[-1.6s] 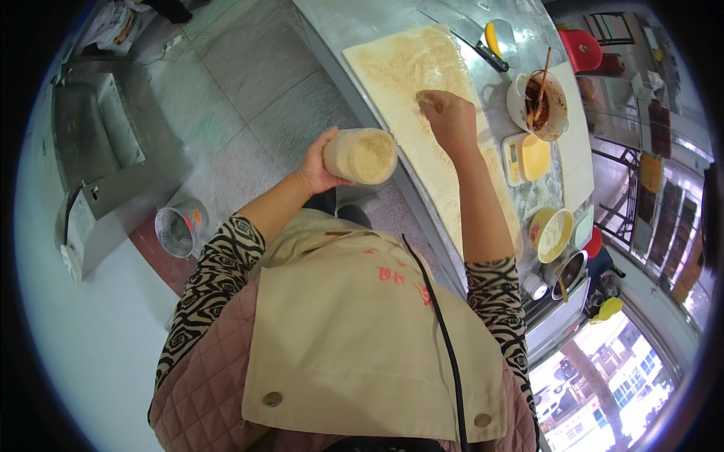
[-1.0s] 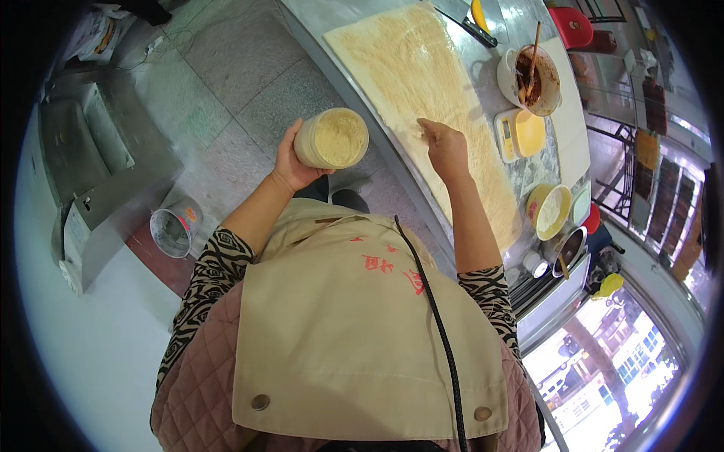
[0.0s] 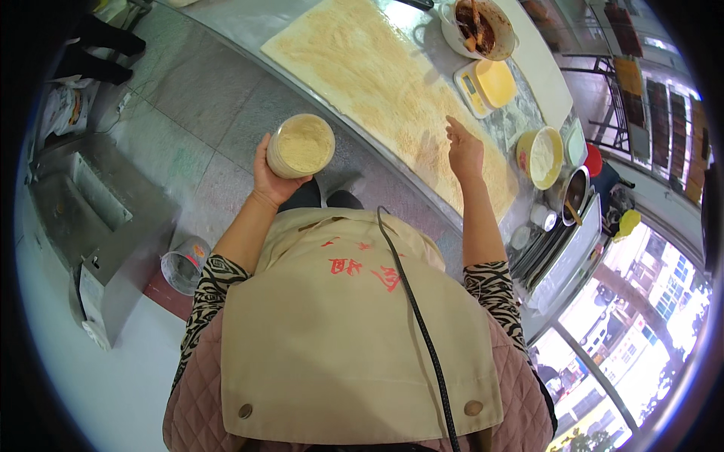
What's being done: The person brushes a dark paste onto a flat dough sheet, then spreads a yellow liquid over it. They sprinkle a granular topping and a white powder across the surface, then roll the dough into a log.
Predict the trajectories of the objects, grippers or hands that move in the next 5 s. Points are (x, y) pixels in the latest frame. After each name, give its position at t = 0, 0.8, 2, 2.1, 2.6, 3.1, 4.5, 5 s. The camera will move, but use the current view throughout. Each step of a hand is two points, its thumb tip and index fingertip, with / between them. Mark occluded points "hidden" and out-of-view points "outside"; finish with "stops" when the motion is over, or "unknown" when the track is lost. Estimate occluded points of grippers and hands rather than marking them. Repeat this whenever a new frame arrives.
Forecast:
clear jar of yellow granules: (301, 147) (369, 142) (325, 143) (314, 143) (288, 140) (273, 128) (271, 119) (259, 126)
left hand: (262, 135)/(295, 131) (347, 113)/(376, 125) (288, 124)/(322, 124) (278, 126)/(311, 123) (248, 126)/(284, 120) (234, 111)/(270, 107) (234, 109)/(266, 105) (222, 120)/(252, 112)
right hand: (447, 135)/(440, 114) (387, 162)/(385, 154) (459, 134)/(454, 118) (456, 132)/(454, 118) (418, 82)/(421, 70) (374, 71)/(386, 55) (378, 49)/(378, 46) (326, 29)/(320, 23)

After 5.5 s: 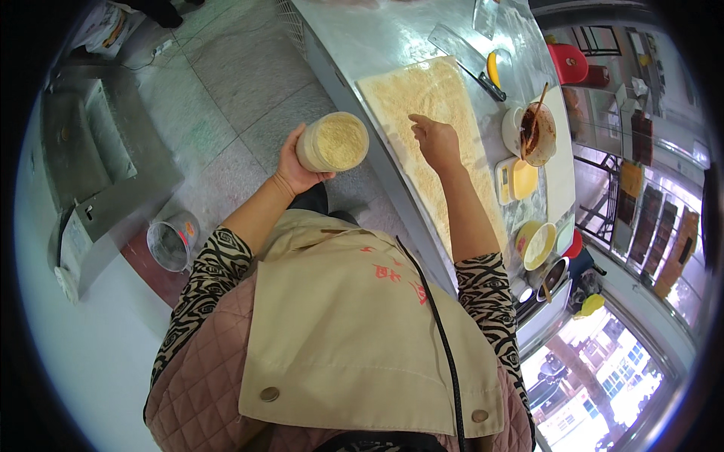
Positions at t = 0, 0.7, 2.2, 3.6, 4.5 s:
clear jar of yellow granules: (333, 144) (350, 138) (368, 168) (452, 207) (487, 280)
clear round jar lid: (504, 295) (504, 295) (504, 295) (504, 295) (517, 307)
left hand: (300, 123)/(330, 130) (340, 109)/(365, 123) (354, 137)/(379, 154) (480, 197)/(485, 212) (508, 272)/(506, 281)
right hand: (417, 131)/(410, 118) (455, 148)/(463, 144) (489, 135)/(488, 127) (486, 269)/(497, 271) (508, 315)/(533, 302)

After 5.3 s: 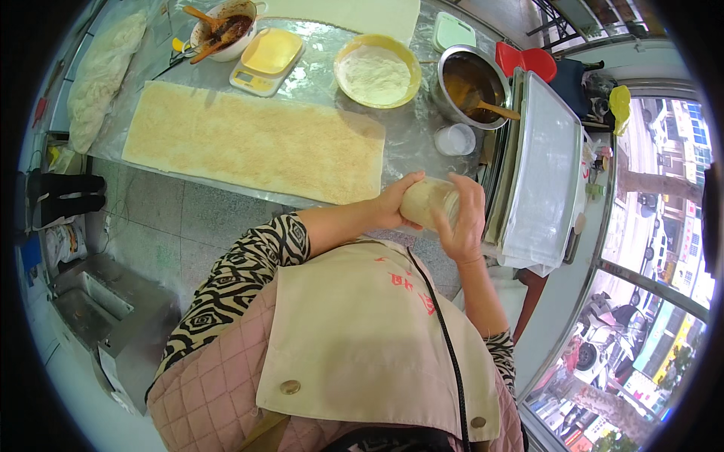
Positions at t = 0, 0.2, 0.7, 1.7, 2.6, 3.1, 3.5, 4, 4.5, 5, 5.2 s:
clear jar of yellow granules: (429, 202) (444, 198) (449, 197) (469, 182) (476, 188) (456, 188) stops
clear round jar lid: (450, 206) (467, 205) (471, 205) (485, 183) (493, 188) (486, 189) (479, 190) (468, 191) stops
small clear jar of white powder: (455, 140) (455, 140) (455, 140) (455, 140) (455, 140) (454, 138) (442, 144) (359, 175) (312, 209) (299, 189) (304, 191)
left hand: (421, 176)/(437, 186) (431, 166)/(444, 176) (435, 171)/(445, 172) (358, 155)/(360, 137) (324, 187)/(324, 160) (314, 169)/(316, 157) (295, 163)/(292, 148) (339, 150)/(368, 150) (326, 167)/(345, 186) (308, 149)/(331, 165) (314, 147)/(340, 160)
right hand: (430, 212)/(456, 174) (449, 200)/(480, 173) (452, 205)/(481, 187) (467, 180)/(499, 166) (483, 184)/(508, 168) (446, 143)/(478, 133) (437, 153)/(463, 130) (357, 186)/(383, 145) (310, 233)/(290, 191) (298, 218)/(295, 153) (312, 211)/(288, 163)

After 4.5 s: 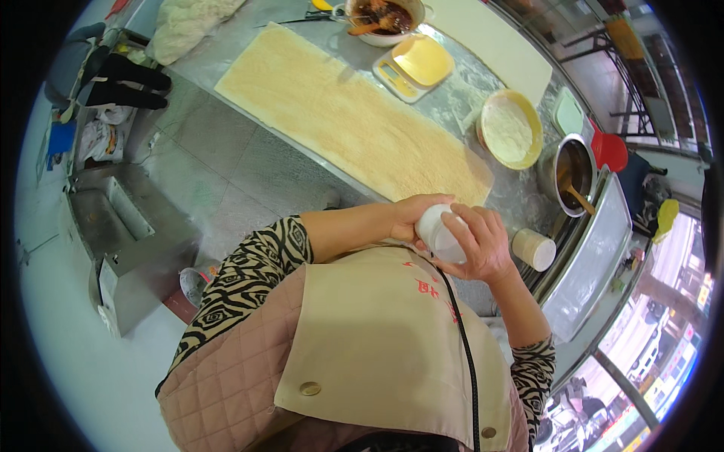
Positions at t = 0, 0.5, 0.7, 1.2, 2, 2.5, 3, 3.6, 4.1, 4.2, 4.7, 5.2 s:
small clear jar of white powder: (443, 232) (439, 217) (445, 222) (430, 178) (376, 196) (360, 180) (357, 185) (345, 170) (323, 171) (319, 171) (323, 171) (327, 184)
left hand: (447, 193)/(456, 216) (446, 174)/(458, 196) (451, 174)/(465, 194) (431, 139)/(452, 154) (396, 145)/(418, 162) (364, 142)/(395, 157) (369, 147)/(397, 162) (333, 141)/(357, 150) (308, 145)/(332, 151) (304, 146)/(329, 152) (313, 143)/(339, 150) (331, 151)/(355, 161)
right hand: (436, 252)/(447, 215) (435, 237)/(463, 185) (453, 237)/(461, 193) (430, 214)/(427, 155) (399, 220)/(375, 169) (401, 181)/(408, 147) (376, 192)/(382, 189) (494, 204)/(492, 195) (504, 209)/(501, 192) (510, 204)/(508, 188) (463, 189)/(456, 160) (358, 177)/(355, 168)

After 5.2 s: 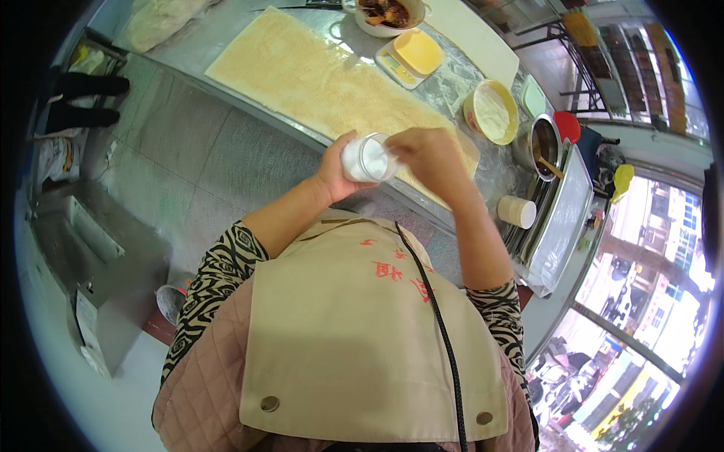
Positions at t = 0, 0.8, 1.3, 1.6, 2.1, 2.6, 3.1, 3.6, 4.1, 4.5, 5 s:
small clear jar of white powder: (369, 159) (297, 151) (303, 146) (335, 143) (295, 148) (259, 143) (281, 149) (282, 123) (212, 123) (205, 114) (210, 103)
left hand: (351, 130)/(374, 139) (267, 138)/(294, 135) (275, 129)/(301, 128) (318, 117)/(345, 121) (269, 132)/(293, 130) (229, 137)/(255, 129) (248, 142)/(274, 133) (256, 104)/(285, 102) (188, 117)/(210, 111) (182, 108)/(205, 102) (188, 96)/(210, 92)
right hand: (399, 151)/(393, 143) (469, 131)/(458, 120) (424, 117)/(422, 102) (346, 145)/(343, 140) (412, 85)/(399, 80) (404, 80)/(392, 72) (375, 87)/(355, 77) (275, 110)/(275, 108) (297, 26)/(287, 23) (332, 29)/(319, 22) (322, 52)/(311, 38)

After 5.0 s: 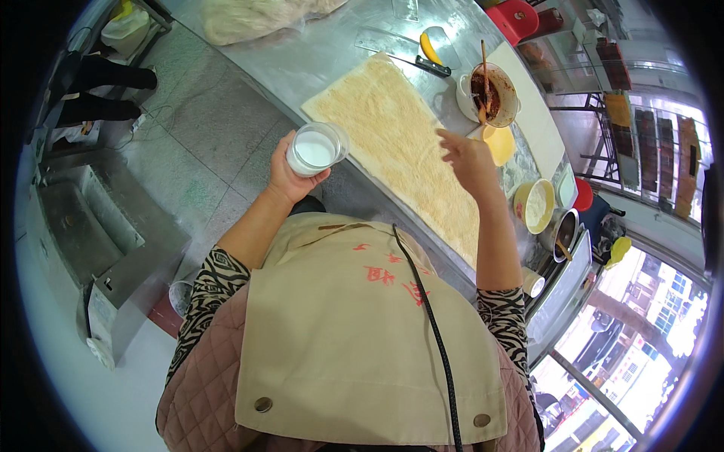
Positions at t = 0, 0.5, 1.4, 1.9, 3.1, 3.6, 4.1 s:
small clear jar of white powder: (316, 149) (370, 163) (330, 150) (369, 146) (530, 251) (533, 235) (534, 244)
left hand: (291, 133)/(316, 135) (361, 134)/(383, 144) (308, 130)/(330, 135) (355, 123)/(374, 134) (523, 226)/(524, 234) (528, 216)/(529, 217) (530, 221)/(530, 227)
right hand: (448, 149)/(440, 129) (387, 171)/(384, 167) (479, 172)/(471, 154) (476, 179)/(488, 159) (519, 265)/(543, 243) (540, 241)/(554, 232) (545, 252)/(555, 239)

